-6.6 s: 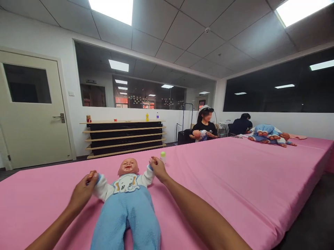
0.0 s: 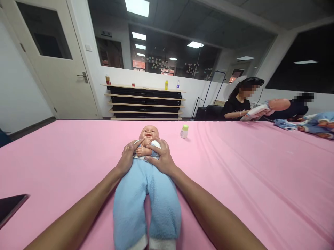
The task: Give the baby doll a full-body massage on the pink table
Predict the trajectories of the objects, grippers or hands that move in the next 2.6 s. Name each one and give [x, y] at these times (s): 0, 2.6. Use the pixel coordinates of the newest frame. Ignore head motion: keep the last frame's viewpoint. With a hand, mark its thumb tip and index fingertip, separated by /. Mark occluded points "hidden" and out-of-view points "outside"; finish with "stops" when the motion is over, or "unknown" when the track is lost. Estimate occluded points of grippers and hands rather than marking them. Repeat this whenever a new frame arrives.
right hand: [147, 158]/[148, 146] [154, 151]/[154, 142]

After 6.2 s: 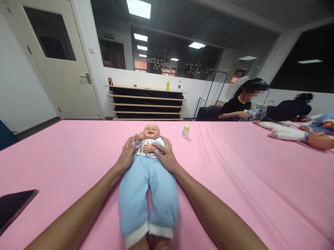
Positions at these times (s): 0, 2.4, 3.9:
right hand: [156, 151]/[154, 144] [155, 152]/[157, 141] [164, 147]/[169, 140]

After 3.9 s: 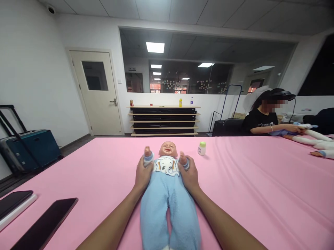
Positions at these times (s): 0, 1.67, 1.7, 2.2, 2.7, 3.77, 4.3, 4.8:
right hand: [181, 164]/[185, 156] [182, 163]/[184, 155] [179, 166]/[180, 158] [184, 163]/[187, 159] [188, 161]/[190, 153] [179, 163]/[181, 155] [172, 169]/[175, 161] [189, 160]/[191, 155]

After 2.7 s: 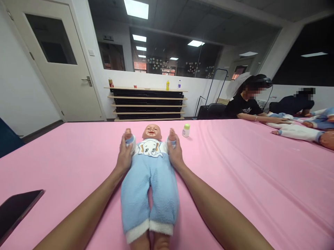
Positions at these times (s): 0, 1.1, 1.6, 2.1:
left hand: [130, 145]/[125, 136] [134, 144]/[130, 135] [138, 145]/[138, 138] unknown
right hand: [171, 142]/[173, 135] [162, 146]/[164, 137] [155, 151]/[158, 143] [172, 142]/[174, 137]

